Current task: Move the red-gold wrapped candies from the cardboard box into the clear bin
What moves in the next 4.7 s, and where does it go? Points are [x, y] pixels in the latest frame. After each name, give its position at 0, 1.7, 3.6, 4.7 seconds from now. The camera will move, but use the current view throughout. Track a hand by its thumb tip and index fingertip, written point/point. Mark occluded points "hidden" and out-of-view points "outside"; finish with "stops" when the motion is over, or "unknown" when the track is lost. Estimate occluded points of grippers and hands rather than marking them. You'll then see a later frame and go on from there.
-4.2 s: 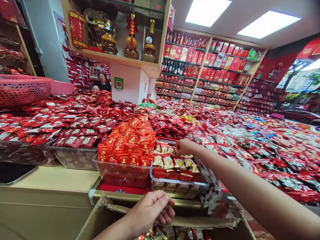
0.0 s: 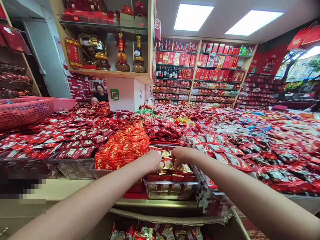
right hand: [177, 170]/[174, 161] [180, 166]/[174, 166] [184, 163]/[180, 163] [178, 166]/[177, 162]

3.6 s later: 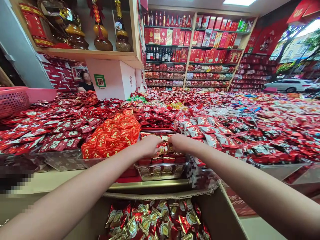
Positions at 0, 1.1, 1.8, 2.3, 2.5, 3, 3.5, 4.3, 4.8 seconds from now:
red-gold wrapped candy: hidden hidden hidden hidden hidden [154, 198] [159, 189] [159, 189] [155, 184]
left hand: [161, 151]/[163, 148] [154, 151]/[154, 148] outside outside/[149, 238] outside/[153, 235] [162, 212]/[165, 205] [158, 194]/[167, 194] [155, 184]/[166, 193] [148, 180]/[163, 195]
right hand: [174, 146]/[171, 147] [168, 150]/[167, 146] outside unknown

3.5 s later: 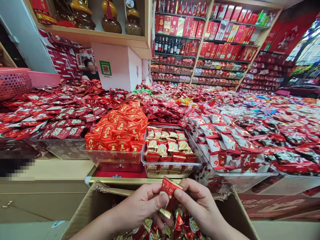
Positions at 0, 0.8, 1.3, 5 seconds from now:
red-gold wrapped candy: [170, 190] [170, 190] [166, 184] hidden
left hand: [172, 197]/[179, 196] [166, 184]/[177, 195] [158, 179]/[174, 197] unknown
right hand: [176, 191]/[180, 200] [173, 188]/[174, 181] [177, 198]/[170, 192] unknown

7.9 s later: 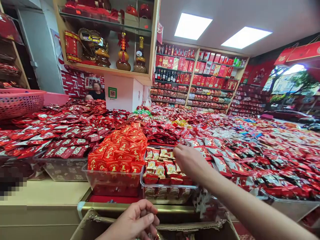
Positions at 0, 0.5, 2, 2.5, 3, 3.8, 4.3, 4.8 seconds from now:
red-gold wrapped candy: hidden hidden hidden [158, 236] [165, 218] [162, 212] [161, 216] [151, 210]
left hand: [156, 215]/[155, 215] [157, 218]/[156, 218] [159, 233]/[162, 223] outside/[168, 209] [168, 221]/[165, 198] [162, 221]/[159, 199] [157, 217]/[157, 218] [150, 198]/[150, 211]
right hand: [178, 157]/[176, 160] [176, 158]/[178, 156] outside [164, 235]/[163, 230] [171, 203]/[171, 216] [172, 223]/[169, 216] [171, 227]/[167, 219] [164, 235]/[158, 232]

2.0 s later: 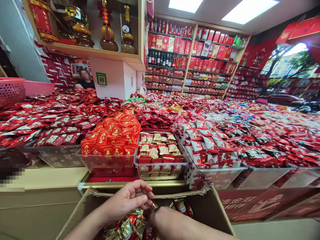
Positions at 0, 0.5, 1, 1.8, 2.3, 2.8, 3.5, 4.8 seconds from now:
red-gold wrapped candy: hidden [149, 203] [155, 189] [152, 184] [150, 187] [142, 184] hidden hidden
left hand: [149, 200]/[153, 193] [156, 217]/[158, 183] [157, 190]/[156, 174] [151, 191]/[149, 175] [147, 188]/[147, 189] [141, 174]/[142, 185] [142, 182]/[142, 190] [144, 185]/[145, 189]
right hand: [162, 237]/[152, 236] [153, 201]/[154, 198] [160, 177]/[161, 187] [161, 192]/[158, 187] [160, 195]/[156, 189] [153, 201]/[148, 199] [163, 138]/[162, 137] unknown

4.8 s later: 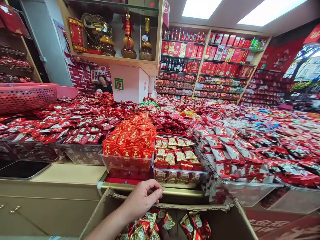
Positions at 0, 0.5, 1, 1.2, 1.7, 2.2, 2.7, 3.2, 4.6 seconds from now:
red-gold wrapped candy: hidden hidden hidden [165, 200] [162, 191] [163, 191] [165, 191] [166, 192] [170, 185]
left hand: [163, 190]/[163, 194] [164, 190]/[163, 194] [162, 197]/[168, 197] [168, 213]/[170, 196] [167, 199]/[165, 189] [165, 186]/[163, 189] [168, 188]/[165, 183] [170, 194]/[167, 188] [168, 186]/[169, 187]

